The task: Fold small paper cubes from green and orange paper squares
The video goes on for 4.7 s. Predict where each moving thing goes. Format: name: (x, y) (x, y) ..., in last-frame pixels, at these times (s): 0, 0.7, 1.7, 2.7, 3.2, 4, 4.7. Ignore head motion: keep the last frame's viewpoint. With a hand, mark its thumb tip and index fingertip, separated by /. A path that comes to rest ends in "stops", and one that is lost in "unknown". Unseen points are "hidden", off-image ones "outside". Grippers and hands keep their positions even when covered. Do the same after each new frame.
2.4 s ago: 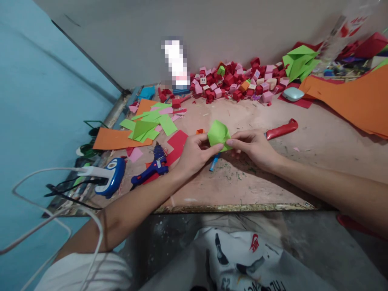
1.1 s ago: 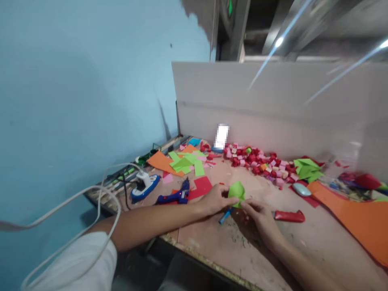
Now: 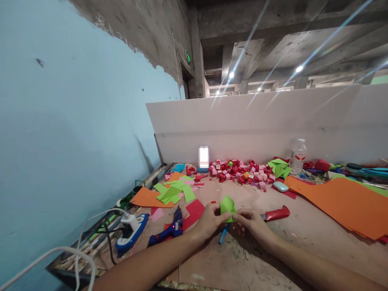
left hand: (236, 215)/(230, 217) (233, 211)/(228, 214) (235, 217)/(232, 219) (232, 213)/(229, 216) (231, 210)/(229, 209) (230, 205)/(227, 209) (232, 209)/(230, 212)
right hand: (230, 214)/(235, 225) (230, 214)/(235, 227) (232, 214)/(235, 222) (235, 211)/(238, 219) (233, 216)/(237, 224) (241, 210)/(237, 218) (235, 210)/(234, 219)

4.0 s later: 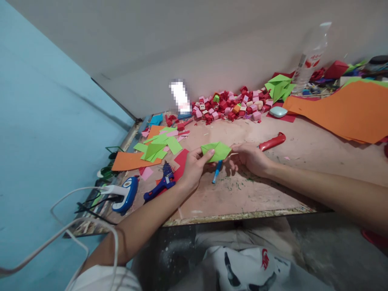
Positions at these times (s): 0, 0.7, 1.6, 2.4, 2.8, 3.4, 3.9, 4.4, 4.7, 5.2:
folded green paper: (217, 151) (217, 154) (219, 156) (219, 156) (218, 155) (219, 157) (221, 158) (216, 152) (217, 154) (223, 163)
left hand: (217, 150)/(216, 152) (221, 153)/(220, 155) (223, 155)/(225, 157) (224, 156)/(225, 156) (223, 157)/(224, 157) (226, 158)/(223, 160) (226, 160)/(226, 160) (221, 154)/(220, 158) (223, 155)/(219, 161) (225, 157)/(223, 159)
right hand: (231, 151)/(228, 159) (223, 155)/(224, 161) (221, 158)/(227, 165) (222, 158)/(225, 163) (221, 159)/(225, 163) (223, 156)/(225, 157) (222, 155)/(227, 160) (221, 158)/(224, 165) (221, 157)/(225, 163) (224, 155)/(225, 160)

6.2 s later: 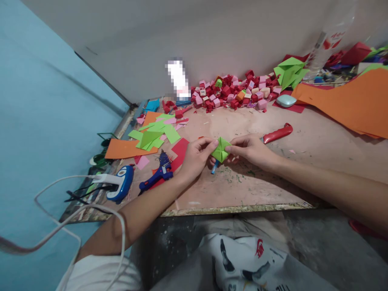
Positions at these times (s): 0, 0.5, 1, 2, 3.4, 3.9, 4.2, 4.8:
left hand: (221, 142)/(219, 148) (226, 151)/(221, 155) (228, 154)/(223, 159) (229, 153)/(227, 151) (225, 147)/(221, 150) (225, 148)/(221, 152) (226, 148)/(223, 148) (225, 147)/(219, 145)
right hand: (221, 150)/(225, 156) (223, 148)/(226, 153) (222, 154)/(225, 156) (221, 156)/(227, 159) (219, 159)/(227, 163) (222, 151)/(222, 151) (221, 152)/(224, 155) (224, 149)/(223, 152)

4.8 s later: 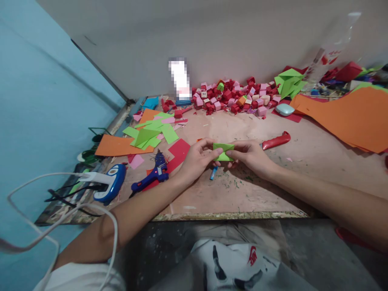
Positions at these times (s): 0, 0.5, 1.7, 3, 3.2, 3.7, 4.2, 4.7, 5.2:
left hand: (225, 151)/(219, 148) (225, 153)/(218, 148) (219, 144)/(215, 149) (222, 152)/(219, 150) (222, 151)/(216, 148) (222, 149)/(214, 152) (223, 151)/(218, 146) (221, 154)/(221, 152) (217, 146)/(221, 143)
right hand: (224, 153)/(223, 156) (227, 152)/(221, 151) (226, 153)/(219, 145) (225, 151)/(227, 155) (223, 154)/(222, 153) (222, 154)/(224, 155) (225, 152)/(223, 154) (229, 154)/(220, 152) (224, 150)/(222, 147)

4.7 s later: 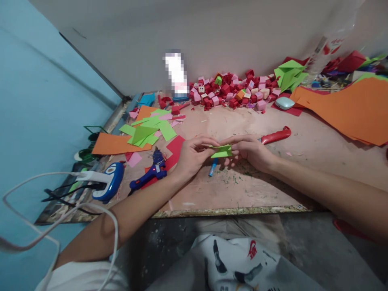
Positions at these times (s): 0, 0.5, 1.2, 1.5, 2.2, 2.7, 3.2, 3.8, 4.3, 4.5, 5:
folded green paper: (222, 151) (221, 146) (219, 145) (219, 142) (226, 158) (220, 150) (223, 157) (220, 154) (219, 153) (220, 149) (220, 148)
left hand: (219, 150)/(219, 148) (215, 142)/(219, 138) (219, 142)/(216, 143) (216, 139)/(213, 142) (225, 153)/(225, 154) (220, 145)/(218, 147) (225, 145)/(219, 149) (222, 146)/(218, 152) (220, 143)/(214, 149) (220, 144)/(214, 150) (220, 142)/(217, 149)
right hand: (227, 149)/(218, 148) (222, 145)/(221, 143) (219, 148)/(220, 155) (220, 149)/(222, 155) (220, 151)/(222, 152) (219, 153)/(222, 154) (217, 151)/(219, 157) (216, 159)/(218, 161) (217, 155)/(220, 157) (221, 146)/(223, 154) (223, 147)/(223, 154)

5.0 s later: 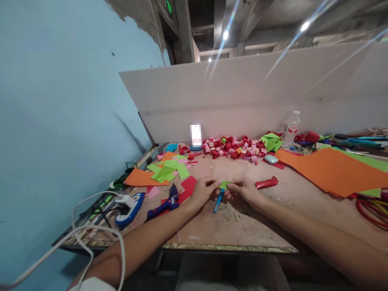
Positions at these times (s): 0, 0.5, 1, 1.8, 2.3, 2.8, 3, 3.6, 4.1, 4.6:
left hand: (224, 181)/(221, 187) (225, 191)/(227, 184) (227, 189)/(222, 182) (224, 183)/(221, 182) (222, 184)/(220, 181) (224, 186)/(223, 186) (222, 188)/(224, 187) (225, 182)/(223, 188) (225, 184)/(222, 187) (223, 179)/(219, 187)
right hand: (225, 184)/(226, 192) (224, 185)/(227, 192) (225, 186)/(224, 186) (227, 187)/(227, 188) (229, 186)/(226, 184) (230, 187)/(223, 186) (225, 185)/(223, 184) (225, 184)/(225, 186) (224, 183)/(226, 189) (229, 183)/(226, 185)

